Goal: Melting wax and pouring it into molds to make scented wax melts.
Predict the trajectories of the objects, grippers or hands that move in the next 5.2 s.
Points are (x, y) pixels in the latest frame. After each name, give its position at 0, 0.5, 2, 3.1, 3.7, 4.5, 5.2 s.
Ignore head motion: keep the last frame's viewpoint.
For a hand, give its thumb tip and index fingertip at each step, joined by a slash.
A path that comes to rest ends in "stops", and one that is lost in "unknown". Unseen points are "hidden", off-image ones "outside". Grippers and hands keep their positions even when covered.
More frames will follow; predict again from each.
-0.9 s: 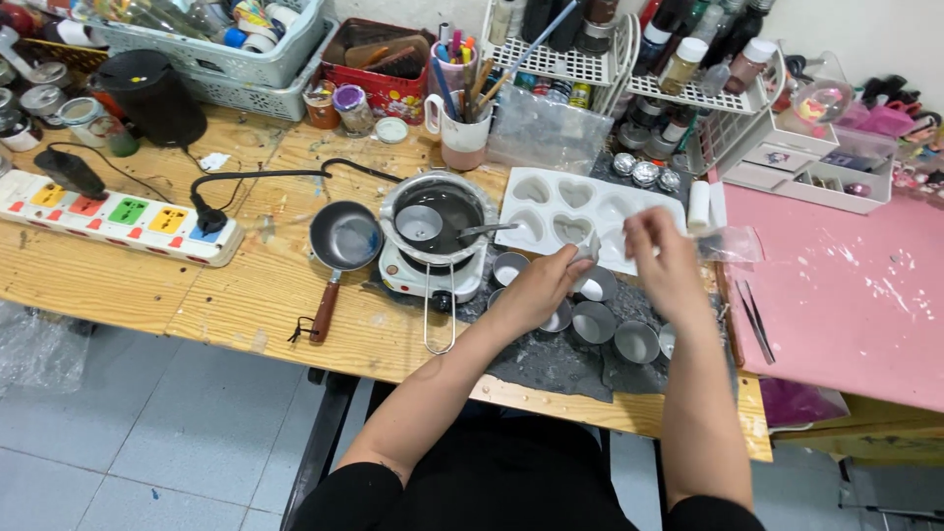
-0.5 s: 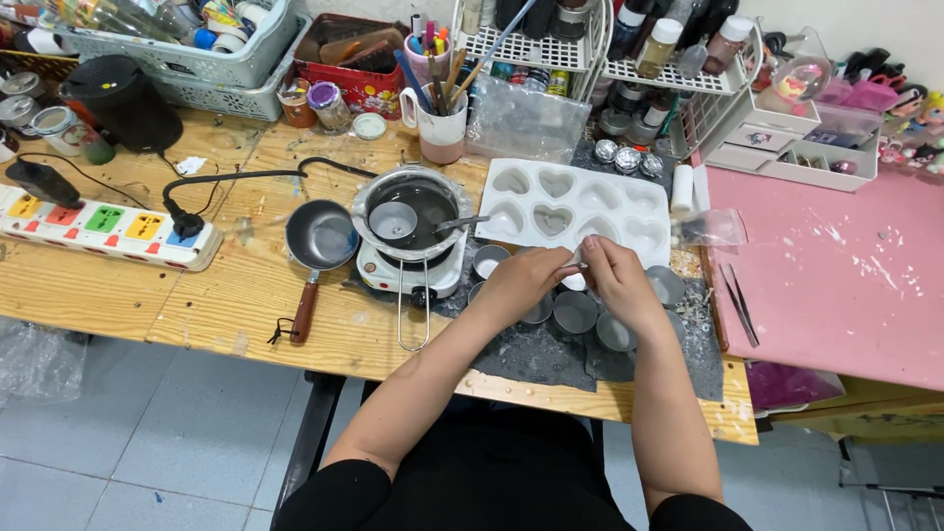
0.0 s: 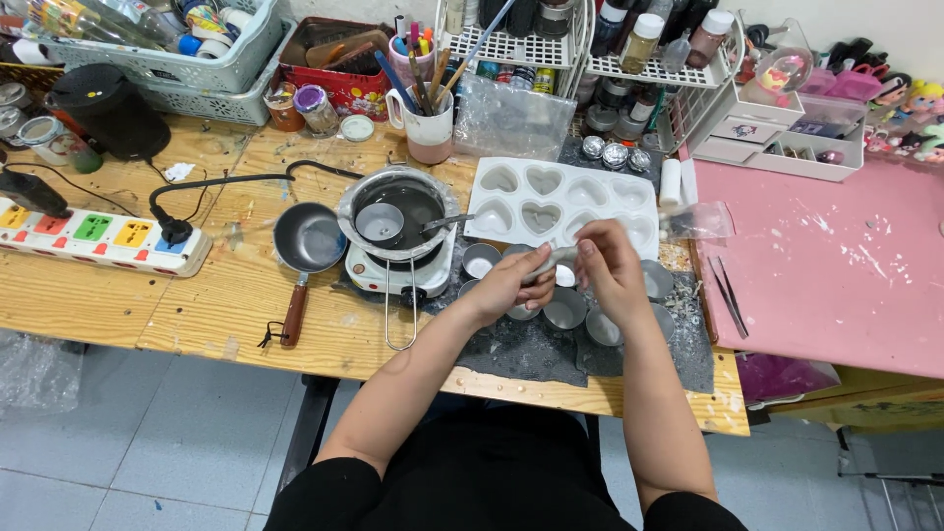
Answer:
right hand: (581, 244)/(578, 246) (569, 253)/(571, 235) (560, 248)/(563, 237) (560, 251)/(561, 237) (568, 248)/(569, 238) (562, 252)/(573, 245) (565, 258)/(579, 242)

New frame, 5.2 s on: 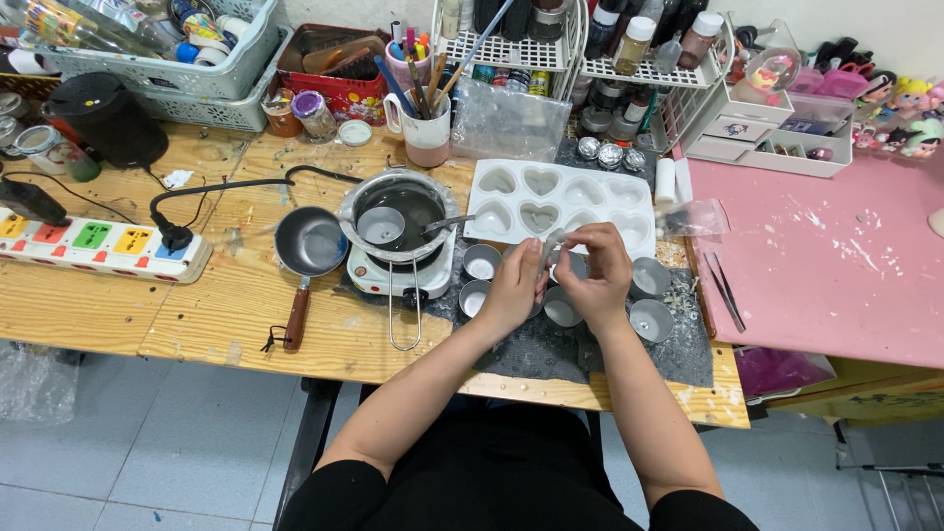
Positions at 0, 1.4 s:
left hand: (535, 242)/(546, 267) (553, 251)/(561, 276)
right hand: (560, 251)/(573, 235) (585, 234)/(602, 215)

